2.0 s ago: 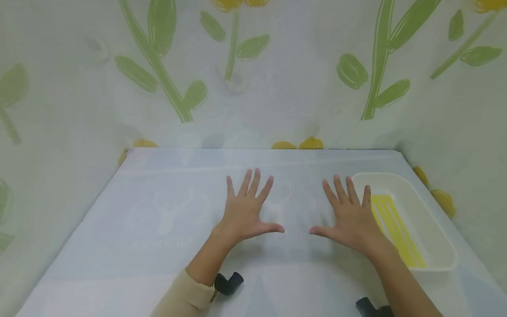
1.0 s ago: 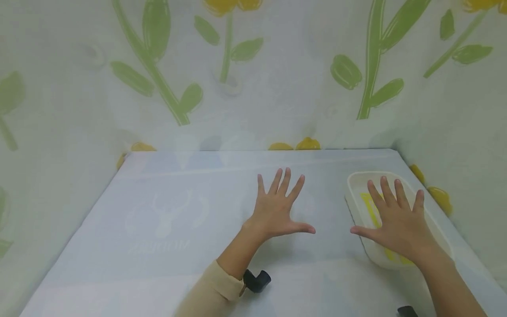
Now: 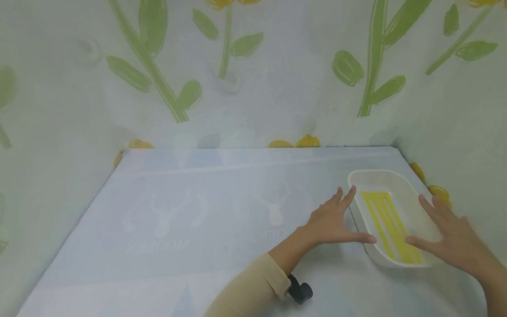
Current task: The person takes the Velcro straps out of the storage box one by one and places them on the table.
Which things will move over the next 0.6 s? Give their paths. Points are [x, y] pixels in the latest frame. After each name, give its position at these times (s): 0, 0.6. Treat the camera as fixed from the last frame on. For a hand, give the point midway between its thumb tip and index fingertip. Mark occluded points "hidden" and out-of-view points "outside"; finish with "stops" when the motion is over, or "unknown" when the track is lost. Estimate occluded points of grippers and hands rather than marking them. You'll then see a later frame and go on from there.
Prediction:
right hand: [416, 217] [431, 222]

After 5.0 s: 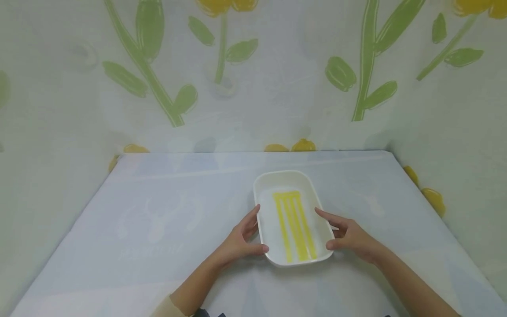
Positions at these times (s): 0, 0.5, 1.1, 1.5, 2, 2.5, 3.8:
white plastic storage box: [293, 218] [282, 220] [272, 223] [266, 223] stops
right hand: [319, 228] [307, 231] [297, 234] stops

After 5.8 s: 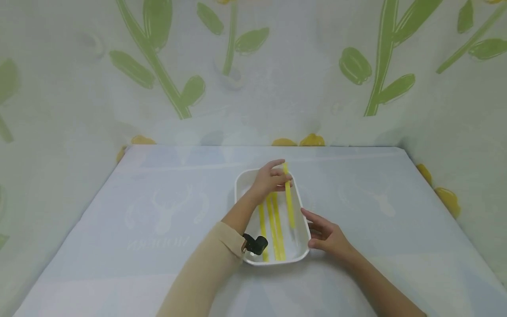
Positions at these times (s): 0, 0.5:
yellow Velcro strap: [289, 196] [283, 184]
left hand: [287, 168] [283, 154]

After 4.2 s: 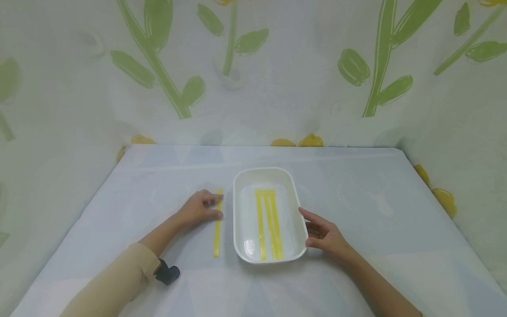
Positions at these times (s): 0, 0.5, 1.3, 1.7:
left hand: [221, 206] [225, 177] [268, 176] [272, 191]

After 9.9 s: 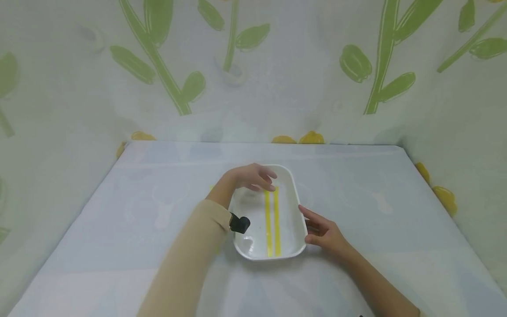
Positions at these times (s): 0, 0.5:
left hand: [274, 185] [273, 197]

